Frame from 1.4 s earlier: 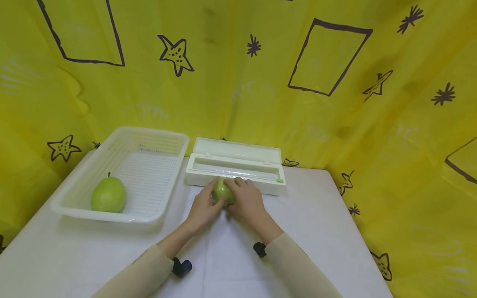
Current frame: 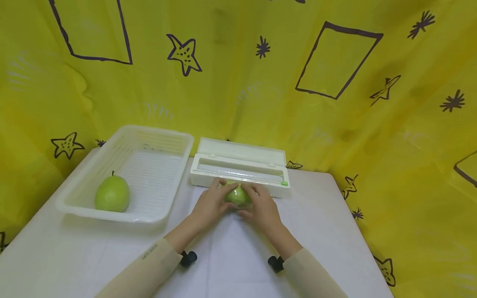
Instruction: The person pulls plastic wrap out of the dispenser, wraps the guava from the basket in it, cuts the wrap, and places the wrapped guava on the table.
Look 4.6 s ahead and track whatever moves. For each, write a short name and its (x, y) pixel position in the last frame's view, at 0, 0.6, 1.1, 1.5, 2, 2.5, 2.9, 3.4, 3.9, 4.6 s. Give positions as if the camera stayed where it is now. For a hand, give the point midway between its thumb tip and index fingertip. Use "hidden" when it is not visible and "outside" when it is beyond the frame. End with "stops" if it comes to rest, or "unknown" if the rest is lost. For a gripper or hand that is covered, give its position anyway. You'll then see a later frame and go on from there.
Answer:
green guava: (238, 195) (234, 194) (235, 197) (234, 202) (229, 203) stops
clear plastic wrap sheet: (238, 193) (234, 194) (239, 195) (239, 197) (234, 198) (234, 198) (234, 198) (234, 198) (233, 199) (231, 201)
left hand: (240, 195) (234, 191) (238, 197) (229, 187) (195, 178) (198, 173) (197, 173) (197, 172) (195, 173) (195, 180)
right hand: (242, 198) (240, 196) (288, 184) (291, 184) (288, 183) (283, 184) (267, 182) (252, 179) (195, 170) (231, 186)

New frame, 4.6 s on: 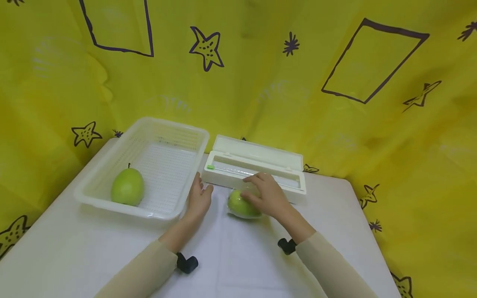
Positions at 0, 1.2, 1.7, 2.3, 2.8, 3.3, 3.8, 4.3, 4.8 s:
green guava: (244, 204) (247, 202) (248, 201) (247, 201) (245, 198) stops
left hand: (210, 178) (242, 198) (245, 192) (245, 192) (251, 197) (251, 192) (252, 196) stops
right hand: (246, 187) (276, 198) (263, 217) (258, 207) (251, 199) (257, 202) (258, 208) stops

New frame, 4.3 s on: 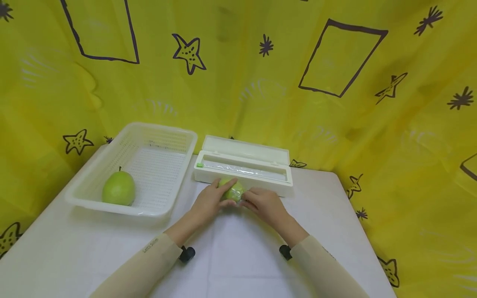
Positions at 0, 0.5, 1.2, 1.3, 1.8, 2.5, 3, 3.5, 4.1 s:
green guava: (232, 190) (233, 192) (233, 192) (233, 193) (232, 200) (236, 203) (239, 200) (228, 193) (235, 194)
clear plastic wrap sheet: (233, 191) (234, 193) (234, 193) (234, 194) (232, 200) (236, 205) (240, 202) (228, 193) (235, 194)
left hand: (240, 192) (239, 193) (241, 195) (241, 196) (230, 193) (240, 183) (241, 181) (224, 176) (222, 170)
right hand: (246, 204) (246, 204) (247, 202) (246, 198) (234, 198) (240, 197) (243, 184) (235, 188) (249, 182)

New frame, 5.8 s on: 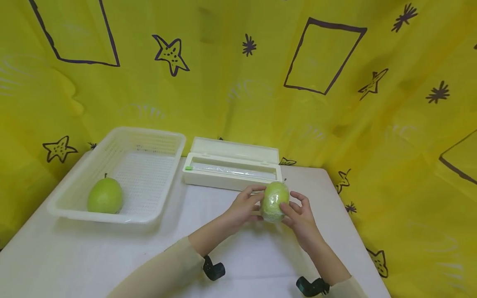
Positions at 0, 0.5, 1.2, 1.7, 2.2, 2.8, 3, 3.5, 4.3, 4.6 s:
green guava: (275, 202) (292, 204) (302, 205) (302, 208) (299, 208) stops
clear plastic wrap sheet: (275, 203) (292, 205) (302, 206) (302, 209) stops
left hand: (270, 193) (287, 200) (301, 206) (288, 208) (216, 194) (188, 176) (189, 176) (190, 177) (213, 163) (215, 165)
right hand: (290, 198) (306, 199) (317, 199) (315, 201) (312, 195) (285, 187) (280, 186) (278, 181) (256, 166) (255, 169)

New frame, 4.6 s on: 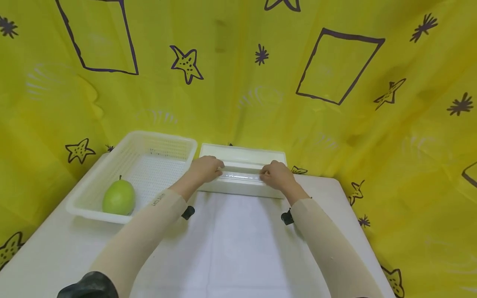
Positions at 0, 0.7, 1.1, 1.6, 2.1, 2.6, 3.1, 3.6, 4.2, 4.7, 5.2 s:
clear plastic wrap sheet: (241, 175) (243, 175) (243, 175) (242, 174) (242, 173) (243, 169) (244, 166) (245, 163) (246, 161) (247, 158) (248, 156)
left hand: (225, 171) (221, 170) (219, 170) (215, 170) (213, 169) (212, 161) (213, 156) (214, 150) (214, 143) (215, 139) (214, 136)
right hand: (265, 176) (273, 172) (275, 170) (274, 173) (277, 172) (281, 165) (284, 160) (287, 156) (292, 152) (296, 149) (300, 146)

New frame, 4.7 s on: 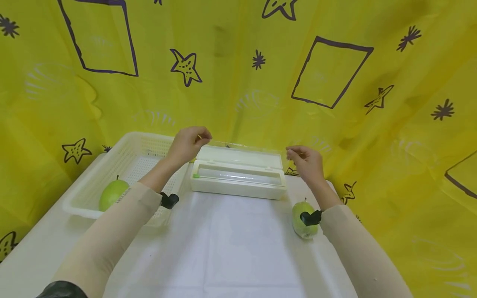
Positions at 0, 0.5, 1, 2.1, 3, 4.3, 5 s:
clear plastic wrap sheet: (244, 159) (245, 157) (246, 155) (248, 149) (252, 167) (255, 147) (259, 145)
left hand: (213, 140) (213, 137) (213, 133) (213, 121) (212, 159) (210, 119) (211, 115)
right hand: (291, 150) (295, 147) (299, 145) (308, 134) (317, 162) (325, 130) (335, 126)

